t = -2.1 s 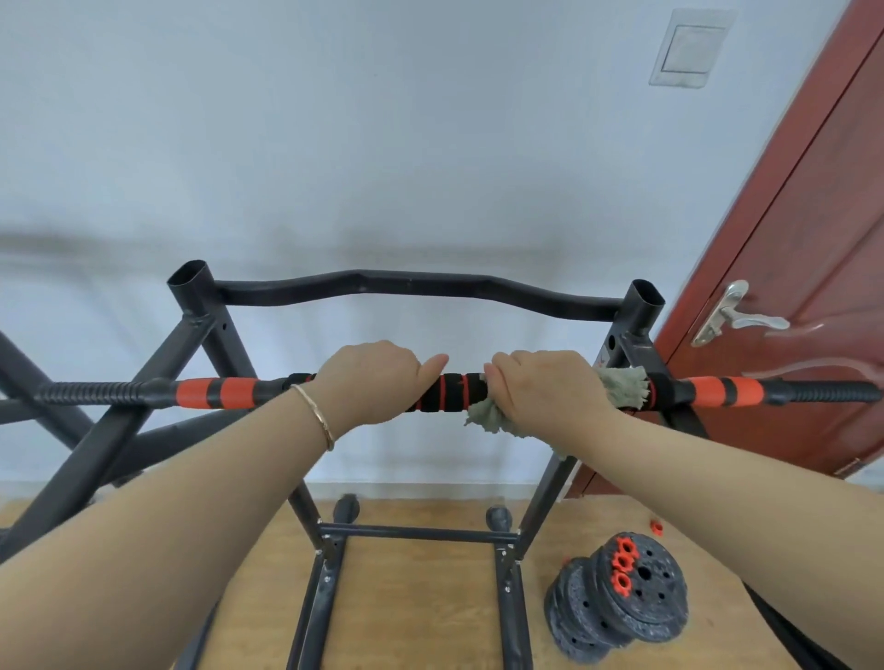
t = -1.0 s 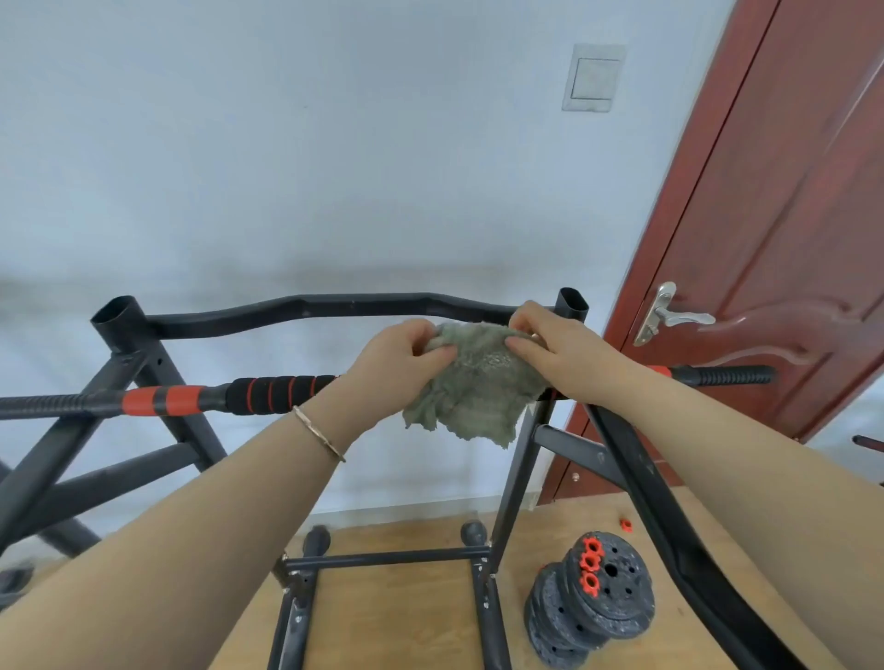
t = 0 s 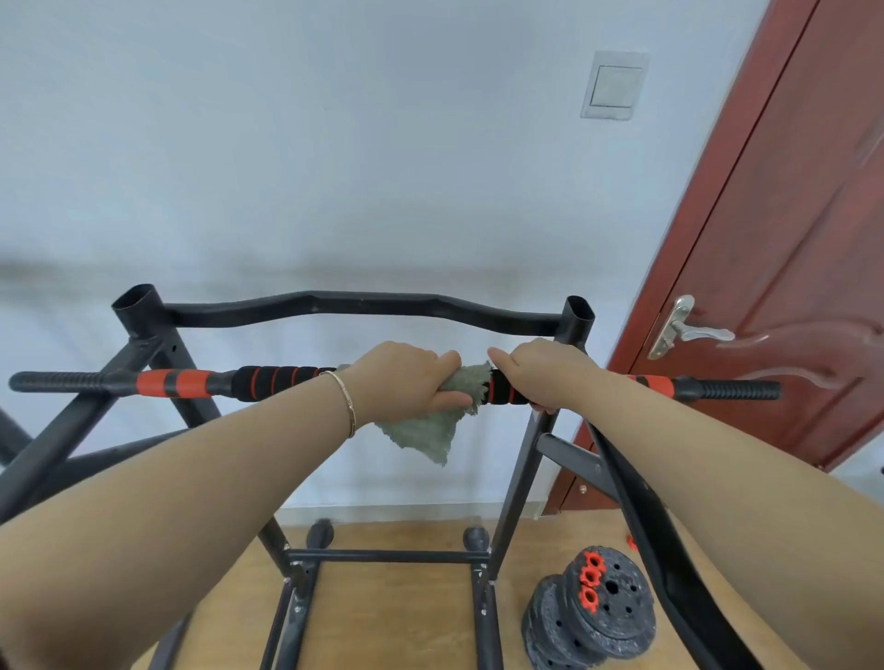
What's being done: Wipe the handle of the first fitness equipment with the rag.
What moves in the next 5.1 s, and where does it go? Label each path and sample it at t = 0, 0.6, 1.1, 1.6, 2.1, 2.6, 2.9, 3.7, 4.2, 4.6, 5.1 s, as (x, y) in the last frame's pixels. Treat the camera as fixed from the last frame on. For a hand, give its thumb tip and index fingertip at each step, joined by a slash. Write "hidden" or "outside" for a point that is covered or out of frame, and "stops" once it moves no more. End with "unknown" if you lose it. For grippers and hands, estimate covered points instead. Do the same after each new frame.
grey-green rag: (428, 410) (426, 403) (423, 409) (406, 409) (400, 409) (383, 409) (385, 402) (353, 383) (364, 405) (360, 421) (352, 417)
black and red barbell bar: (420, 385) (415, 386) (411, 392) (414, 391) (407, 390) (412, 391) (407, 387) (408, 393) (415, 393) (405, 400) (409, 400)
left hand: (469, 394)/(439, 369) (434, 368)/(431, 363) (425, 365)/(406, 380) (418, 362)/(391, 384) (402, 365)/(385, 369) (410, 357)/(363, 389) (412, 353)/(385, 367) (333, 352)/(322, 320) (409, 380)/(371, 391) (413, 387)/(369, 410) (407, 394)/(361, 404)
right hand: (496, 354)/(520, 381) (491, 364)/(509, 398) (459, 367)/(501, 414) (463, 387)/(509, 397) (450, 401)/(498, 393) (452, 392)/(504, 397) (433, 367)/(448, 366) (400, 348)/(387, 349) (430, 374)/(475, 404) (433, 386)/(486, 403) (418, 376)/(477, 416)

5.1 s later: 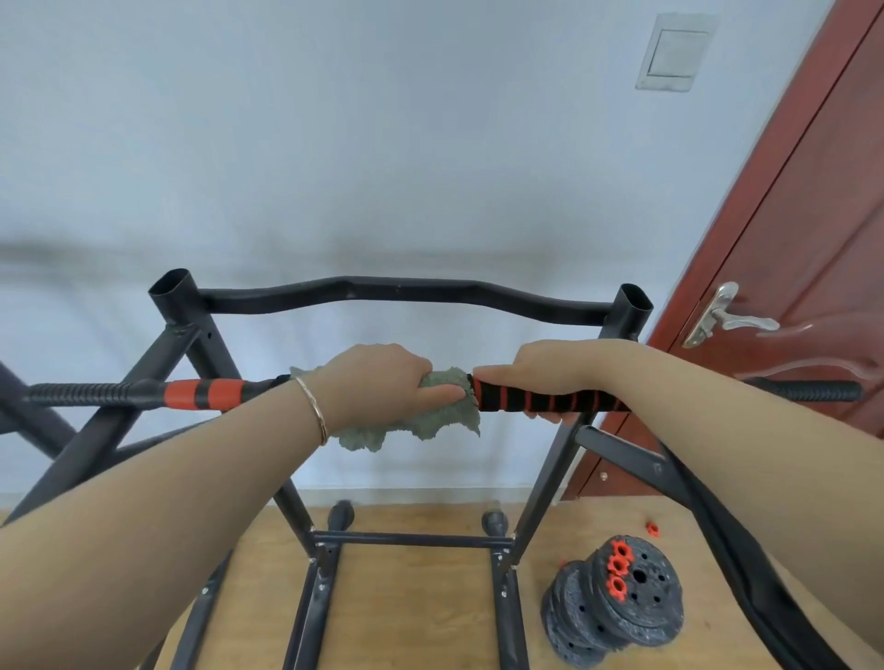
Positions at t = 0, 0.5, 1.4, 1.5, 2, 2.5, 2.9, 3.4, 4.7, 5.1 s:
grey-green rag: (403, 412) (402, 398) (391, 404) (385, 404) (380, 400) (380, 400) (373, 402) (371, 398) (348, 397) (338, 401)
left hand: (462, 389)/(410, 397) (454, 361)/(404, 382) (440, 359)/(383, 385) (428, 359)/(369, 383) (426, 359)/(370, 384) (418, 359)/(363, 384) (407, 356)/(347, 382) (407, 359)/(349, 383) (367, 350)/(333, 379) (351, 353)/(313, 388)
right hand: (474, 369)/(531, 411) (477, 351)/(526, 400) (475, 359)/(520, 387) (476, 370)/(527, 388) (461, 357)/(510, 391) (471, 356)/(499, 388) (463, 374)/(504, 383) (447, 367)/(499, 396) (431, 345)/(467, 375) (413, 344)/(446, 378)

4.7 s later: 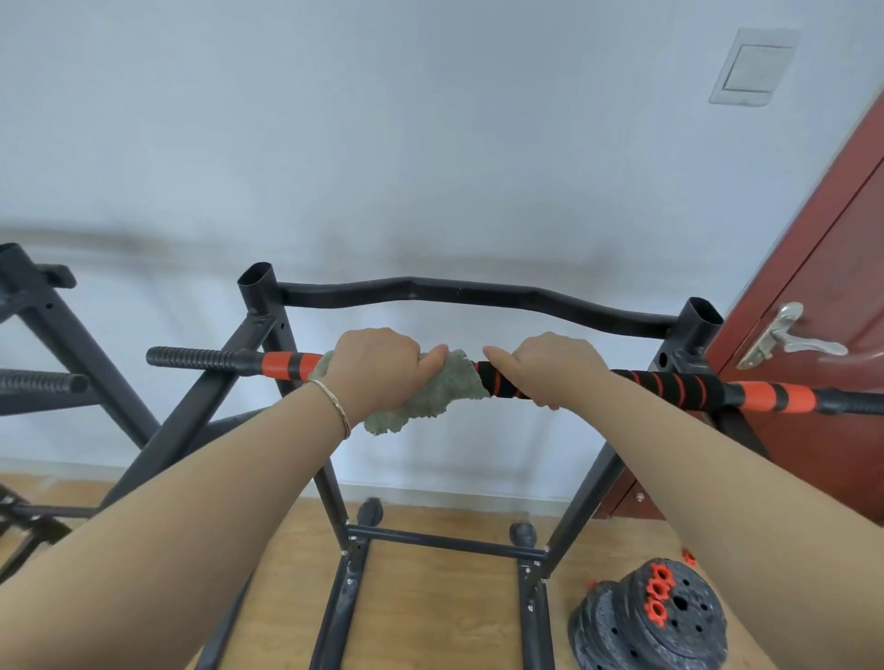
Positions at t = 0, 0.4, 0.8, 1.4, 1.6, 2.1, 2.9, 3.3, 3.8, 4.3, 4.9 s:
grey-green rag: (417, 391) (408, 394) (394, 396) (398, 393) (390, 400) (392, 396) (376, 396) (347, 388) (349, 383) (471, 384) (593, 398)
black and red barbell bar: (519, 380) (518, 385) (518, 388) (520, 389) (514, 385) (517, 388) (517, 390) (517, 387) (521, 393) (539, 400) (539, 400)
left hand: (437, 347)/(406, 373) (423, 349)/(386, 380) (411, 344)/(364, 380) (417, 350)/(379, 379) (410, 342)/(372, 378) (407, 348)/(373, 382) (394, 353)/(353, 381) (365, 346)/(334, 375) (374, 347)/(355, 358) (460, 347)/(443, 347) (581, 378)/(576, 333)
right hand: (497, 346)/(528, 378) (481, 344)/(509, 379) (483, 360)/(521, 400) (479, 350)/(505, 386) (481, 364)/(516, 401) (455, 352)/(499, 392) (443, 354)/(497, 388) (431, 373)/(464, 372) (417, 382)/(420, 391) (550, 329)/(542, 318) (721, 335)/(706, 317)

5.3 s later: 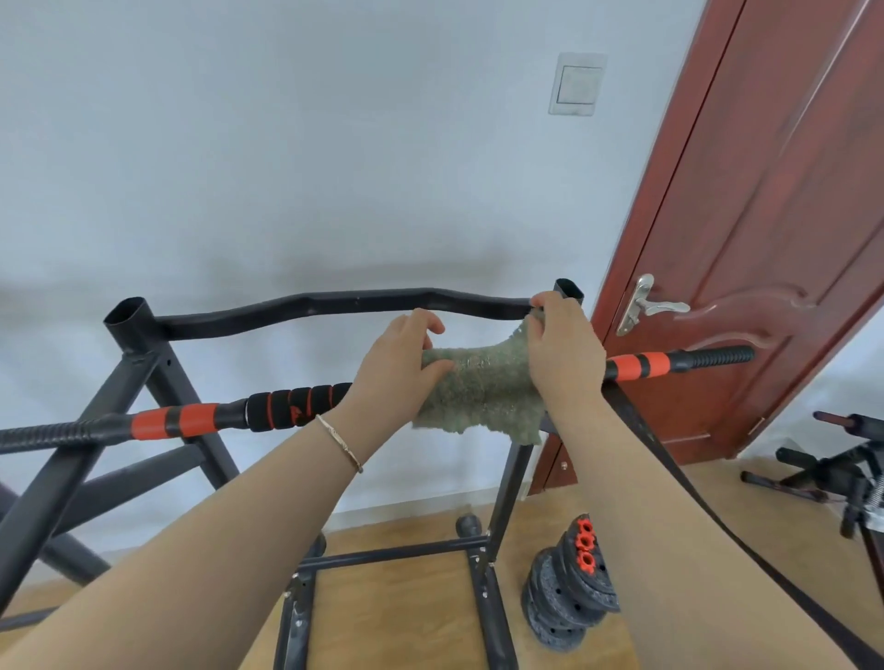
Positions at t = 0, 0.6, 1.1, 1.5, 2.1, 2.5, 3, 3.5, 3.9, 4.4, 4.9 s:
grey-green rag: (483, 387) (456, 388) (455, 384) (459, 386) (451, 386) (429, 369) (437, 381) (412, 375) (428, 378) (453, 373) (462, 374)
black and red barbell bar: (435, 391) (430, 383) (426, 385) (426, 387) (420, 384) (414, 374) (415, 373) (414, 375) (414, 373) (428, 376) (412, 375)
left hand: (450, 357)/(440, 331) (397, 373)/(418, 334) (363, 373)/(365, 355) (338, 395)/(352, 364) (342, 368)/(325, 389) (308, 387)/(318, 372) (311, 387)/(325, 366) (304, 384)/(313, 375) (305, 379)/(312, 375) (426, 343)/(409, 356) (410, 361)/(400, 343)
right hand: (536, 311)/(536, 305) (436, 371)/(474, 370) (463, 355)/(479, 377) (450, 347)/(474, 376) (437, 349)/(460, 374) (421, 332)/(437, 356) (413, 359)/(424, 365) (394, 361)/(400, 368) (408, 327)/(409, 361) (490, 330)/(501, 342) (457, 387)/(453, 353)

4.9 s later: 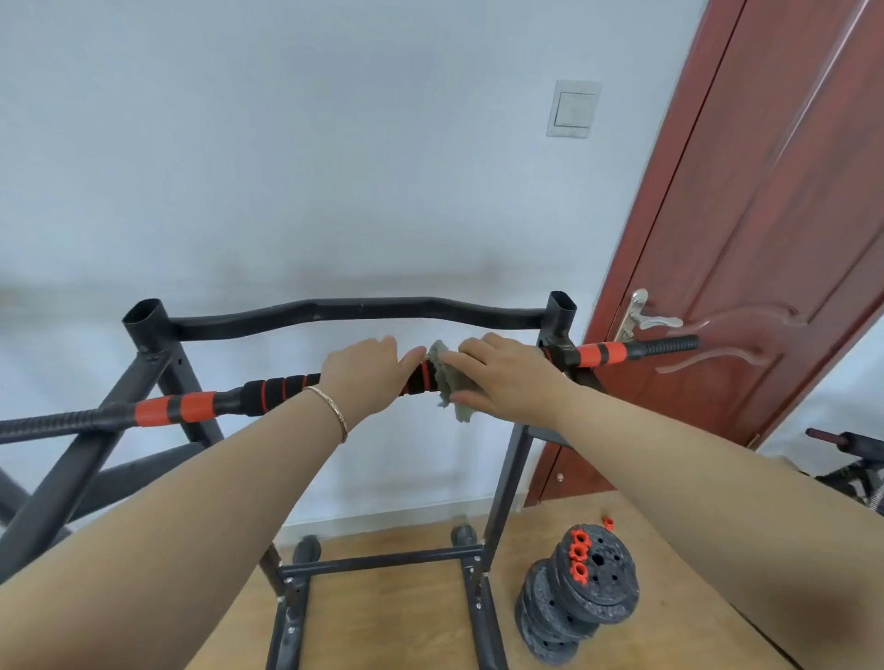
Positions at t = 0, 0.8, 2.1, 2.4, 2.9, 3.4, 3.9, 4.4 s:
grey-green rag: (459, 378) (476, 375) (413, 399) (410, 396) (416, 391) (389, 387) (379, 396) (353, 396)
left hand: (410, 365)/(401, 348) (384, 386)/(381, 382) (322, 392)/(330, 383) (310, 392)/(315, 380) (294, 402)/(298, 392) (290, 390)/(284, 393) (274, 396)/(281, 388) (271, 398)/(269, 395)
right hand: (454, 390)/(451, 358) (458, 344)/(472, 356) (393, 366)/(412, 376) (405, 379)/(415, 376) (405, 364)/(417, 379) (361, 377)/(385, 383) (379, 367)/(383, 370) (313, 374)/(347, 357)

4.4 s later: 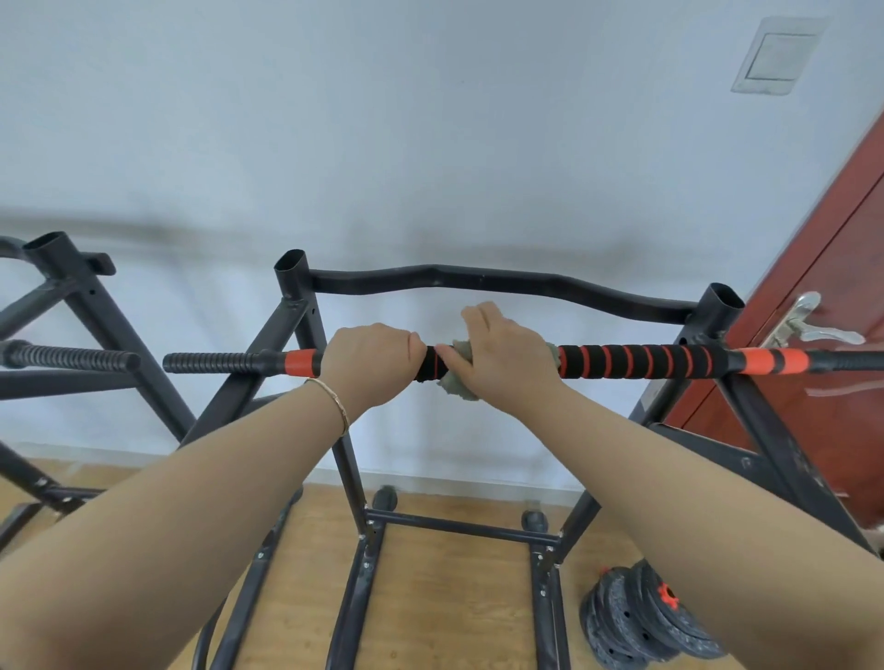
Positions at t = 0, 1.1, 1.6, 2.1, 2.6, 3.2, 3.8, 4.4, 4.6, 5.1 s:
grey-green rag: (477, 370) (479, 375) (448, 372) (444, 367) (434, 359) (419, 369) (400, 377) (483, 374) (481, 372) (502, 354)
left hand: (396, 358)/(396, 356) (361, 360)/(371, 349) (363, 359)/(365, 351) (350, 352)/(342, 353) (330, 356)/(336, 353) (330, 357)/(341, 361) (305, 363)/(319, 353) (396, 349)/(403, 336) (398, 358)/(409, 346) (395, 361)/(408, 347)
right hand: (443, 342)/(472, 328) (469, 327)/(486, 354) (430, 346)/(456, 357) (435, 341)/(457, 362) (435, 315)/(447, 340) (415, 337)/(421, 361) (389, 328)/(405, 353) (470, 335)/(487, 354) (469, 343)/(498, 360) (489, 306)/(517, 339)

